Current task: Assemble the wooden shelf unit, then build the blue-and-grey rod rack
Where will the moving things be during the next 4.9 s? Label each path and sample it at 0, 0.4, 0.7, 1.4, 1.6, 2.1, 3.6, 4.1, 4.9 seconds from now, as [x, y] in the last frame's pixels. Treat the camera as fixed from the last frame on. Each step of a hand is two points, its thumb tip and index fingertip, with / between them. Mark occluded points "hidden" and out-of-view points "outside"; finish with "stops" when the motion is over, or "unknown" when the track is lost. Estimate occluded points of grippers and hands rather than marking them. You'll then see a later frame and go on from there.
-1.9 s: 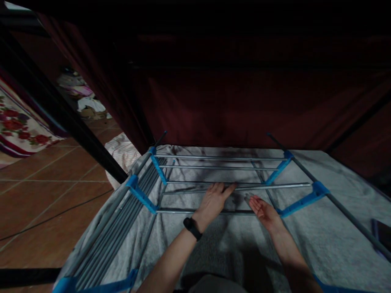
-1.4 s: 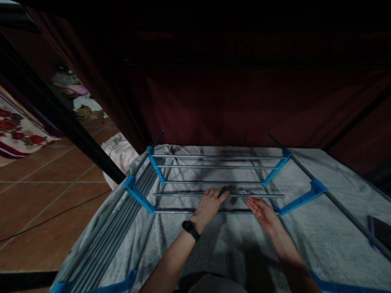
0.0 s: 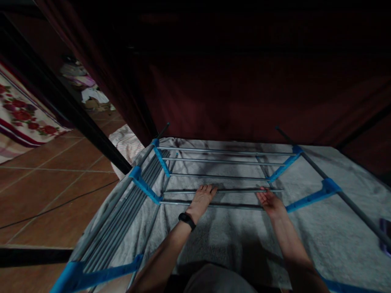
left hand: [207, 195]/[217, 189] [193, 191]/[200, 186] [182, 190]/[184, 185] [175, 186]/[168, 182] [172, 185]/[164, 182] [168, 185]/[169, 182] [173, 184]/[171, 182] [169, 184]/[171, 182] [169, 184]/[171, 182]
right hand: [266, 192]/[268, 190] [270, 192]/[271, 189] [269, 192]/[272, 190] [265, 189]/[267, 187] [266, 188]/[269, 188] [266, 189]/[274, 186] [267, 192]/[277, 186] stops

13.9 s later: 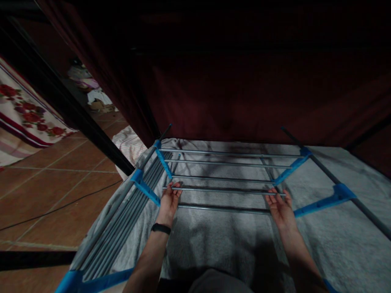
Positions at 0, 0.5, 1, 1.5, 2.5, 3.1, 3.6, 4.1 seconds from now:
left hand: [170, 186]/[172, 185] [170, 186]/[172, 184] [170, 186]/[172, 184] [171, 186]/[172, 184] [171, 186]/[173, 183] [171, 186]/[173, 185] [173, 186]/[175, 184] [181, 184]/[181, 183]

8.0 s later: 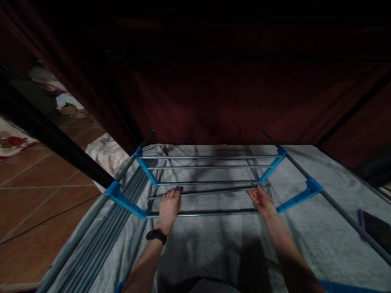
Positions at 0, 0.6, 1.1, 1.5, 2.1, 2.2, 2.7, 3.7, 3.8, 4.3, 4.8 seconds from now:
left hand: [176, 198]/[180, 193] [179, 200]/[186, 195] [179, 201]/[185, 195] [178, 200]/[185, 194] [179, 199]/[182, 195] [179, 199]/[181, 195] [183, 198]/[182, 197] [169, 197]/[169, 193] [166, 196]/[165, 192] [161, 193]/[154, 191] [167, 193]/[164, 193]

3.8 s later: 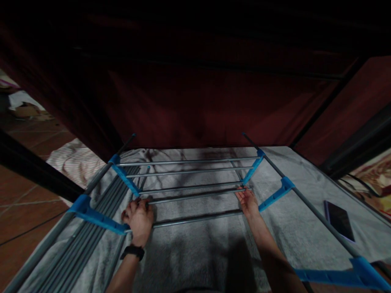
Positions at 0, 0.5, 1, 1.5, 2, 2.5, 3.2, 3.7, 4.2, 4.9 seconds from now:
grey metal rod: [197, 196] [198, 198] [197, 197] [195, 195] [187, 189] [182, 180] [203, 178] [197, 196] [192, 199] [196, 198]
left hand: [149, 206]/[148, 202] [143, 203]/[136, 201] [149, 202]/[146, 202] [168, 198]/[165, 196] [188, 189]/[186, 187] [190, 182]/[191, 179] [195, 187]/[203, 174] [193, 202]/[203, 192] [187, 205]/[200, 194] [168, 206]/[176, 200]
right hand: [245, 189]/[247, 190] [246, 189]/[247, 190] [246, 191]/[247, 191] [247, 191]/[246, 190] [242, 192]/[242, 191] [235, 192]/[235, 192] [236, 192]/[236, 192] [235, 193]/[236, 193] [237, 192]/[237, 191] [240, 191]/[245, 191]

